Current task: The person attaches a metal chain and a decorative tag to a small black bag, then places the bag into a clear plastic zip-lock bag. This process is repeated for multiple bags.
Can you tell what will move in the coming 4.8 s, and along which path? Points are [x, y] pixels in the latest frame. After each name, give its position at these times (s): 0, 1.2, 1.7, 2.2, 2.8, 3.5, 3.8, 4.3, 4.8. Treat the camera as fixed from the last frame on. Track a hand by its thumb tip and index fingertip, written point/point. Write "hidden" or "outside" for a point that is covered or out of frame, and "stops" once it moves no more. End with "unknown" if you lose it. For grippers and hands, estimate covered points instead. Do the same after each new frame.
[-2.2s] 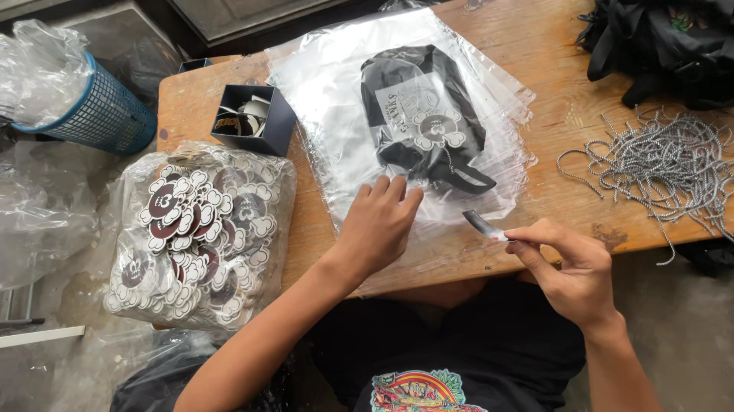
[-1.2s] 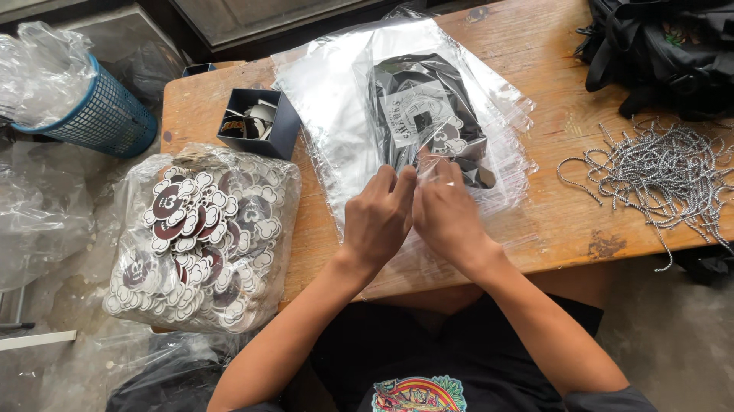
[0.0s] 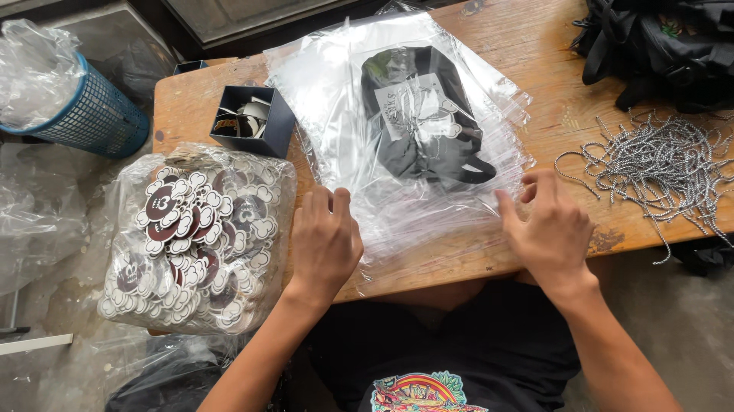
small black bag with white patch: [422, 112] [422, 112] [422, 112] [422, 118] [427, 127] [433, 137] [432, 136] [431, 135] [428, 131]
clear plastic bag: [413, 132] [409, 136] [406, 135] [406, 129] [407, 119] stops
left hand: [339, 217]/[342, 203] [356, 257]/[383, 207] [365, 252]/[389, 207] [360, 256]/[391, 207] [372, 234]/[388, 214] [335, 178]/[342, 192] [340, 171]/[339, 191] [348, 175]/[335, 188] [440, 193]/[431, 153]
right hand: [497, 195]/[527, 184] [527, 198]/[497, 180] [497, 210]/[470, 181] [507, 187]/[479, 171] [529, 164]/[493, 164] [502, 124]/[500, 151] [492, 123]/[503, 147] [488, 137]/[502, 153] [496, 132]/[513, 113]

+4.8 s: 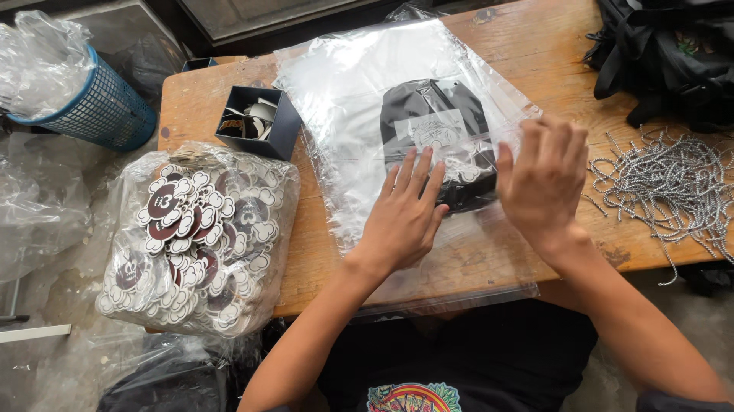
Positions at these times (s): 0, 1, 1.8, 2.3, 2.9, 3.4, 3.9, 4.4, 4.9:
small black bag with white patch: [438, 143] [432, 144] [433, 141] [431, 132] [470, 99] [134, 361] outside outside outside
clear plastic bag: [415, 124] [412, 124] [414, 122] [418, 114] [486, 92] [153, 333] outside outside [160, 398]
left hand: [448, 205]/[440, 164] [424, 222]/[378, 168] [419, 195]/[432, 158] [422, 190]/[418, 150] [344, 184]/[299, 136] outside outside outside [290, 325]/[284, 295]
right hand: [507, 145]/[525, 127] [444, 195]/[467, 136] [451, 204]/[476, 128] [451, 185]/[435, 140] [495, 122]/[502, 94] [192, 367]/[179, 363] outside/[223, 394] outside/[145, 398] [382, 217]/[382, 191]

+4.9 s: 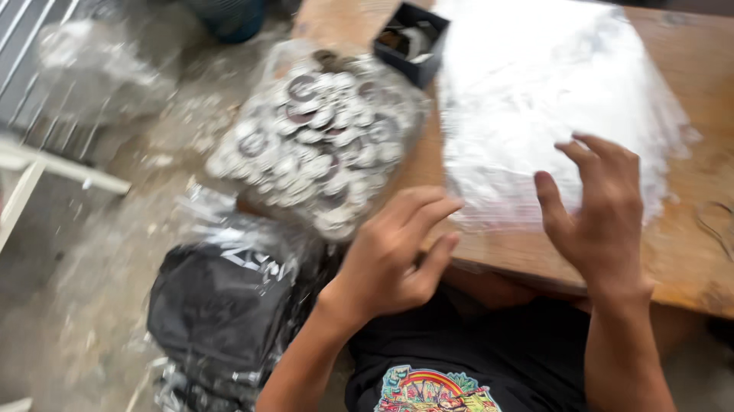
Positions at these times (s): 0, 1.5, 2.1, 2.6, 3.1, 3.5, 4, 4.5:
small black bag with white patch: hidden hidden [617, 130] [668, 116] [592, 140] [589, 139] [591, 134] [602, 132]
clear plastic bag: [550, 120] [588, 107] [524, 137] [540, 132] [529, 140] [530, 137] [520, 125] [520, 125]
left hand: [453, 235]/[459, 204] [654, 146]/[650, 115] [517, 163]/[561, 134] [530, 140]/[536, 141] [527, 167]/[471, 126] [568, 152]/[536, 158] [494, 166]/[447, 150] [597, 177]/[603, 166]

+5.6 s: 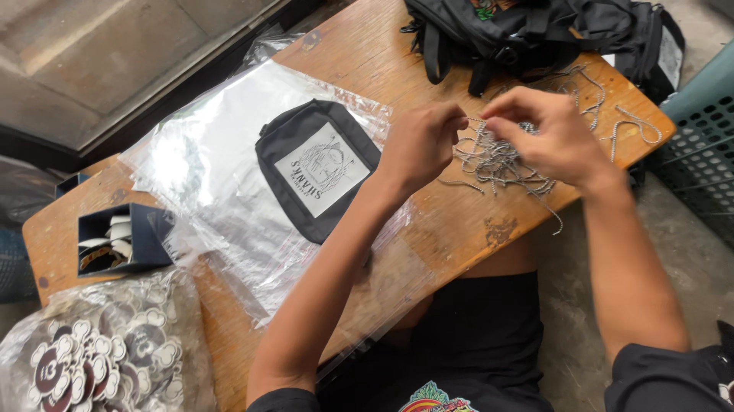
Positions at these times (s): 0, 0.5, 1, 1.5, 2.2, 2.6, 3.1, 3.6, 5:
silver ball chain: [475, 119] [370, 171] [185, 315] [167, 307] [139, 296] [295, 152] [295, 176] [302, 183] [306, 174]
skull and crossbones tag: hidden hidden outside [6, 405] [50, 394] [257, 215] [255, 207] stops
left hand: [457, 121]/[457, 130] [364, 181]/[368, 176] [151, 366]/[150, 363] [49, 397]/[1, 402] [88, 363]/[35, 336] [264, 197]/[253, 212] [266, 197]/[257, 210] [268, 199]/[262, 207] [274, 203]/[266, 211]
right hand: [493, 124]/[486, 117] [373, 178]/[364, 163] [191, 328]/[207, 312] [31, 390]/[40, 346] [126, 313]/[149, 301] [289, 161]/[302, 166] [296, 178]/[300, 180] [301, 181]/[307, 191] [303, 157]/[298, 158]

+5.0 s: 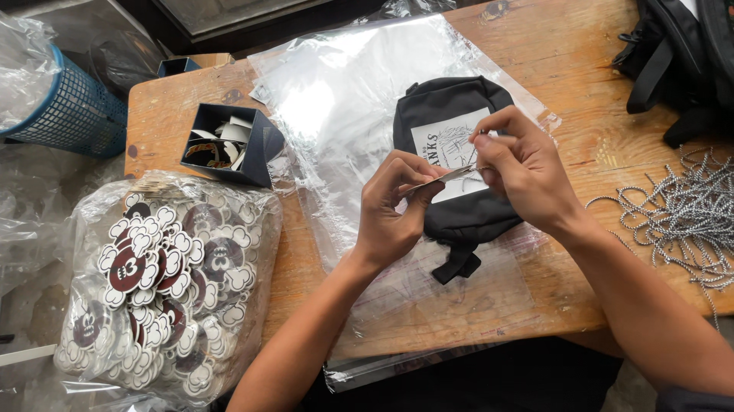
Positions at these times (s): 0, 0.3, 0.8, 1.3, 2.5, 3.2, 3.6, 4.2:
silver ball chain: [473, 158] [491, 158] [484, 202] [477, 241] [470, 196] [468, 199] [468, 176] [475, 174]
skull and crossbones tag: [439, 180] [452, 188] [488, 211] [519, 231] [501, 232] [485, 224] [489, 209] [495, 189]
left hand: [443, 179]/[430, 184] [453, 190]/[438, 196] [465, 267]/[428, 265] [460, 248]/[447, 255] [445, 205]/[443, 216] [430, 178]/[428, 184] [438, 188]/[437, 180] [445, 193]/[448, 172]
right hand: [480, 138]/[473, 138] [513, 116]/[509, 118] [524, 133]/[531, 134] [489, 248]/[495, 249] [485, 201]/[480, 194] [492, 197]/[491, 190] [488, 166]/[482, 168] [483, 151]/[472, 156]

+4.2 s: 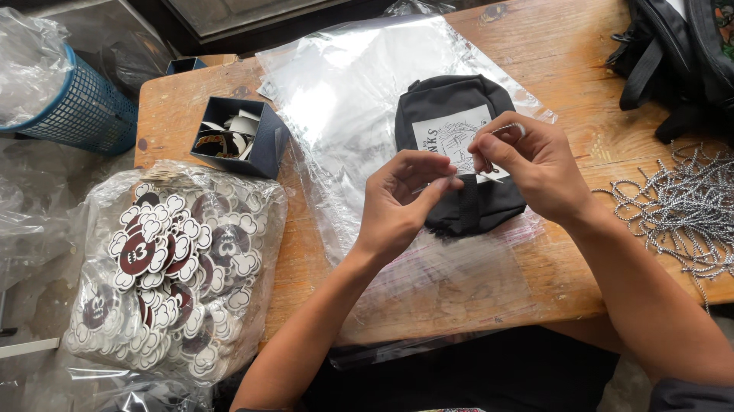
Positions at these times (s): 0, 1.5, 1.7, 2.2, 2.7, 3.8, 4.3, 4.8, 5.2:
silver ball chain: [473, 162] [449, 169] [450, 167] [445, 175] [447, 178] [447, 195] [450, 188] [449, 184] [442, 179]
skull and crossbones tag: [491, 174] [471, 187] [475, 190] [480, 182] [479, 185] [472, 192] [472, 204] [467, 203] [463, 198]
left hand: [444, 180]/[446, 160] [442, 171]/[441, 162] [444, 172]/[441, 163] [444, 174]/[439, 168] [439, 172]/[446, 158] [436, 182]/[430, 200] [444, 182]/[445, 187] [446, 187]/[438, 192] [438, 182]/[433, 186]
right hand: [480, 140]/[470, 146] [462, 158]/[457, 148] [460, 164]/[458, 148] [443, 177]/[444, 167] [453, 174]/[451, 174] [451, 191]/[460, 191] [455, 187]/[454, 191] [453, 175]/[453, 180] [450, 176]/[445, 165]

